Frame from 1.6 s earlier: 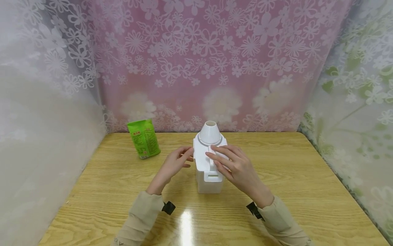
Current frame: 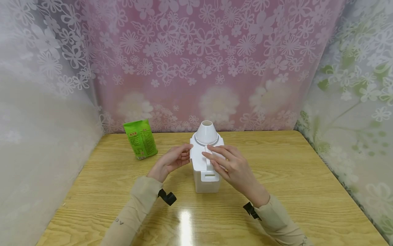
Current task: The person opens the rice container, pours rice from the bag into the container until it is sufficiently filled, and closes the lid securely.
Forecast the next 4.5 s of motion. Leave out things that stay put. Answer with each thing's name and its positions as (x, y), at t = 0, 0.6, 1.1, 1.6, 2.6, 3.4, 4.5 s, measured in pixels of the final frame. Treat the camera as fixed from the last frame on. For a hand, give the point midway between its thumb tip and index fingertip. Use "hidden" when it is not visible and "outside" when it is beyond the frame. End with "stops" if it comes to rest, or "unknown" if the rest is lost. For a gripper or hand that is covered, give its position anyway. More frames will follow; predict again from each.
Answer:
right hand: (211, 157) (212, 157) (211, 158) (212, 157) (212, 157) (212, 157) (218, 151)

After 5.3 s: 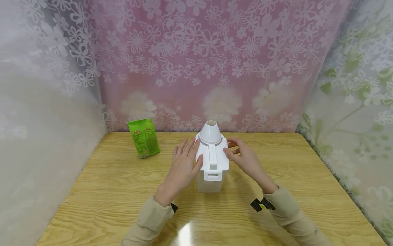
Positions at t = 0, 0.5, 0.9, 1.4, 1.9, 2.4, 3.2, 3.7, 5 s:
right hand: (229, 144) (227, 150) (228, 150) (227, 149) (227, 149) (231, 144) (223, 147) (217, 156) (220, 156)

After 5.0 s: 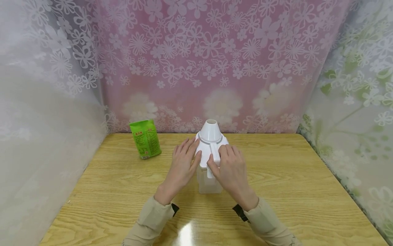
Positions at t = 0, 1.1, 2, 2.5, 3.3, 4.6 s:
white lid with measuring cup: (211, 147) (251, 137) (257, 155) (256, 155) (256, 160) (260, 161)
right hand: (221, 157) (263, 149) (269, 162) (269, 163) (267, 172) (226, 155)

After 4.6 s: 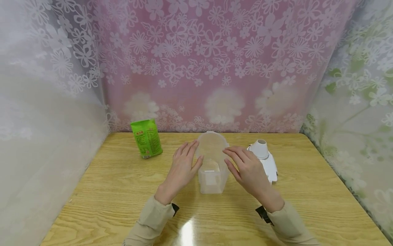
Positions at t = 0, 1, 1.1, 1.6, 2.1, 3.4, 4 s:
left hand: (205, 148) (205, 149) (205, 149) (206, 149) (205, 148) (148, 140) (155, 146)

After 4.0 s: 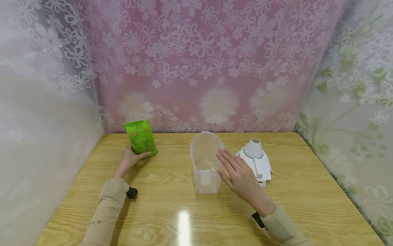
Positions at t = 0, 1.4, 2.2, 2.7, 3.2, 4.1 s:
green rice bag: (141, 139) (149, 147) (148, 143) (151, 133) (156, 127) (165, 129)
left hand: (150, 147) (158, 155) (155, 150) (157, 139) (161, 136) (163, 139)

